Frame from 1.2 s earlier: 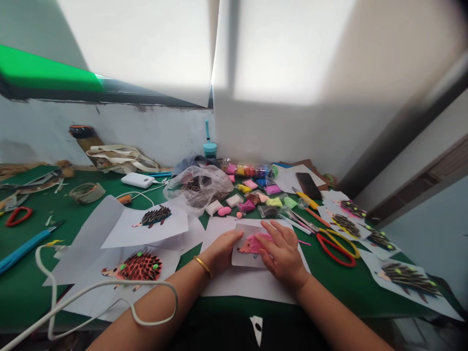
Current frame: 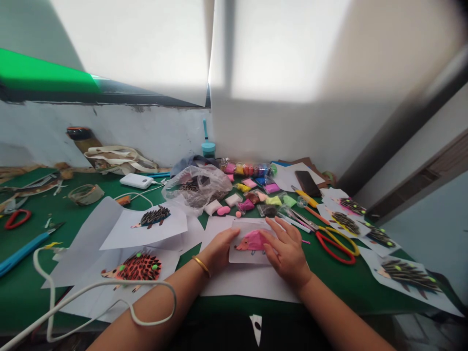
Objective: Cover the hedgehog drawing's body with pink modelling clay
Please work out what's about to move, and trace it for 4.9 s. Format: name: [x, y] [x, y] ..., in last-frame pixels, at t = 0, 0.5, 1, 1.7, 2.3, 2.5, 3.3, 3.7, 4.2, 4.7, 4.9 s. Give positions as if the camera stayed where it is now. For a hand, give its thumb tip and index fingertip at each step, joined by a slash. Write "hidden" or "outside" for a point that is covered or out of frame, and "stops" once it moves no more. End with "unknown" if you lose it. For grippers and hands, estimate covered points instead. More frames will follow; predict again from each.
left hand: [243, 229]/[250, 228] [248, 236]/[246, 220] [252, 275]/[252, 227] [252, 275]/[252, 227] [252, 274]/[251, 227] [251, 274]/[252, 228] [250, 275]/[252, 228] [249, 270]/[250, 227] [245, 268]/[250, 231] [245, 267]/[254, 237] [246, 266]/[255, 237]
right hand: [266, 244]/[259, 232] [278, 233]/[273, 218] [257, 248]/[252, 243] [259, 245]/[254, 239] [256, 250]/[251, 245] [258, 249]/[252, 245] [256, 254]/[248, 246] [254, 255]/[247, 247] [253, 257]/[247, 245] [254, 255]/[249, 245] [255, 253]/[251, 247]

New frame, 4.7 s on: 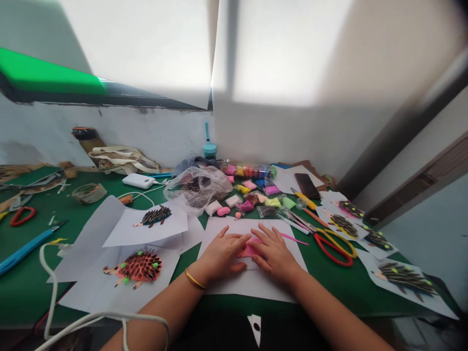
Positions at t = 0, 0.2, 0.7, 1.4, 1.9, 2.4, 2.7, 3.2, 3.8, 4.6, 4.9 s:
left hand: [244, 266]/[254, 237] [245, 266]/[254, 237] [247, 266]/[256, 239] [249, 270]/[256, 236] [255, 269]/[258, 235] [251, 264]/[251, 227] stops
right hand: [253, 256]/[249, 246] [254, 254]/[250, 247] [256, 251]/[252, 249] [268, 242]/[261, 238] [263, 249]/[256, 237] [260, 252]/[254, 237] [257, 254]/[252, 239] [261, 255]/[252, 244] [255, 261]/[246, 246] [255, 260]/[246, 251] [255, 262]/[246, 254]

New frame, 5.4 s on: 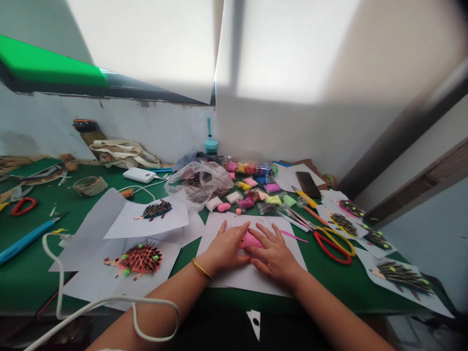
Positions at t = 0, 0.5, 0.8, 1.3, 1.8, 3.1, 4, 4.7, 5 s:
left hand: [251, 260]/[251, 224] [250, 261]/[251, 224] [250, 263]/[253, 241] [250, 261]/[251, 231] [249, 260]/[251, 229] [250, 263]/[254, 239] [250, 263]/[253, 243] [251, 262]/[253, 235] [257, 262]/[255, 234]
right hand: [254, 258]/[245, 250] [261, 248]/[254, 247] [262, 248]/[254, 245] [257, 250]/[250, 238] [253, 252]/[249, 235] [260, 256]/[254, 242] [262, 252]/[257, 242] [258, 255]/[254, 236] [258, 252]/[255, 235]

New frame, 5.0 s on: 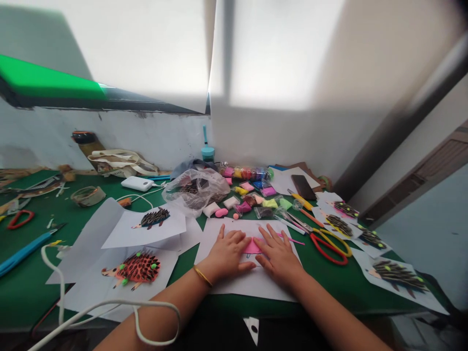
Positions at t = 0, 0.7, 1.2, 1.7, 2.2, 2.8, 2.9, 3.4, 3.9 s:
left hand: [255, 267]/[253, 239] [256, 270]/[255, 242] [253, 267]/[252, 245] [251, 270]/[254, 250] [250, 270]/[254, 250] [250, 270]/[254, 236] [250, 270]/[254, 235] [240, 234]/[237, 217] [250, 241]/[248, 241]
right hand: [256, 257]/[254, 239] [261, 257]/[256, 248] [262, 259]/[256, 251] [264, 254]/[258, 250] [266, 250]/[261, 242] [277, 243]/[270, 227] [276, 240]/[269, 226] [270, 232]/[264, 219] [269, 233]/[265, 221]

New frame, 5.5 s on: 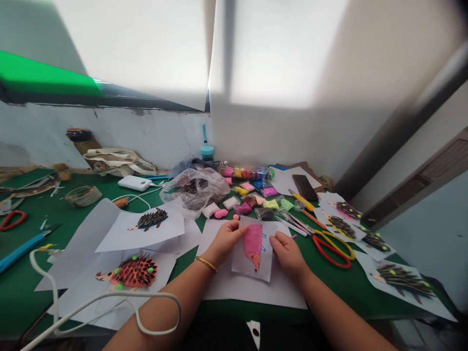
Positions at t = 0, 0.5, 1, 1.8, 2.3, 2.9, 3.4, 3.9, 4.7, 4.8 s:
left hand: [250, 226]/[250, 230] [249, 227]/[246, 234] [250, 227]/[245, 235] [253, 229]/[251, 233] [255, 233]/[252, 235] stops
right hand: [269, 236]/[277, 249] [267, 239]/[276, 250] [266, 241]/[271, 251] [264, 243]/[269, 253] [264, 243]/[267, 252] [264, 243]/[269, 252] [264, 243]/[270, 252] [264, 243]/[268, 253] stops

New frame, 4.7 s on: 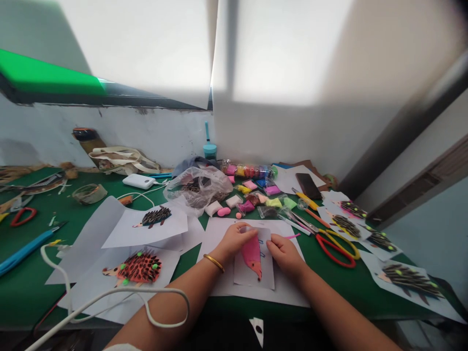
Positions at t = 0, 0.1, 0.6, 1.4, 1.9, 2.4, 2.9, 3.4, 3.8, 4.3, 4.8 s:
left hand: [259, 231]/[255, 233] [259, 231]/[255, 233] [261, 236]/[255, 225] [262, 236]/[256, 221] [261, 241]/[257, 223] [262, 239]/[256, 223] [260, 233]/[255, 222] [259, 231]/[254, 221] stops

